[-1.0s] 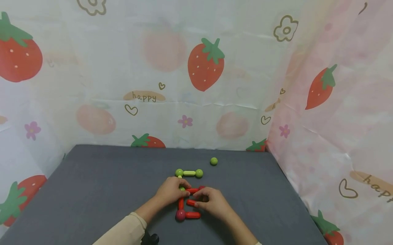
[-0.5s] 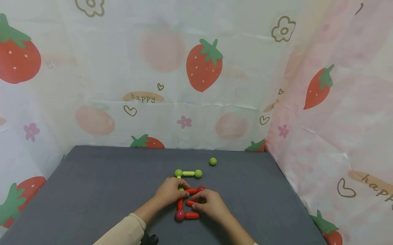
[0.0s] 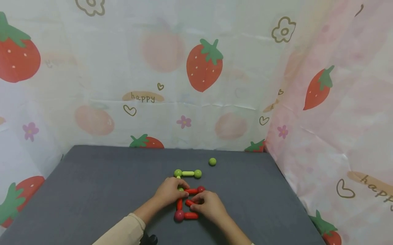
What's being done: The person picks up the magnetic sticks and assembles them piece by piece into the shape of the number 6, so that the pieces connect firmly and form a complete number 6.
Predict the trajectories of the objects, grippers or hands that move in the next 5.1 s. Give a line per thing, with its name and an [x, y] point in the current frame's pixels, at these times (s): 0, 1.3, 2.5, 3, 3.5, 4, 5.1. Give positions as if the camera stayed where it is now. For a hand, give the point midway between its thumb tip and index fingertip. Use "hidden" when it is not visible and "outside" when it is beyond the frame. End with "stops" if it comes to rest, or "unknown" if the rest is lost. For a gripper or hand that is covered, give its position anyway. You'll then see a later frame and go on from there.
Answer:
red magnetic stick: [192, 204] [206, 200] [203, 201] stops
left hand: [188, 187] [188, 187] [188, 187] [189, 187] [188, 186] [187, 198] [189, 212]
right hand: [189, 199] [203, 196] [201, 196] stops

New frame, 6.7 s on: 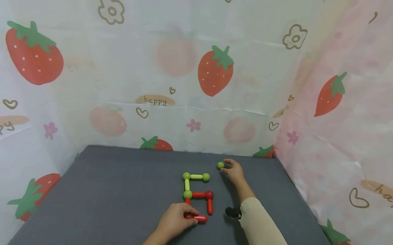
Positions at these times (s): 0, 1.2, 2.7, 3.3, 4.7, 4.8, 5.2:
green magnetic ball: [220, 165] [220, 167] [215, 207] [214, 216] [211, 219] stops
right hand: [218, 161] [216, 163] [211, 200] [210, 209] [209, 204] [209, 201] [206, 198]

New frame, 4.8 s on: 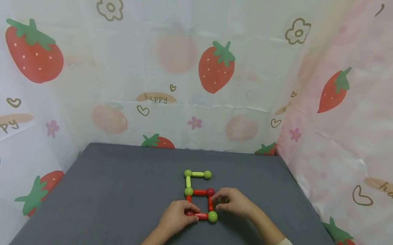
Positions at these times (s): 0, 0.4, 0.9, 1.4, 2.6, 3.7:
left hand: [197, 210] [197, 210] [197, 210] [197, 210] [197, 209] [194, 202]

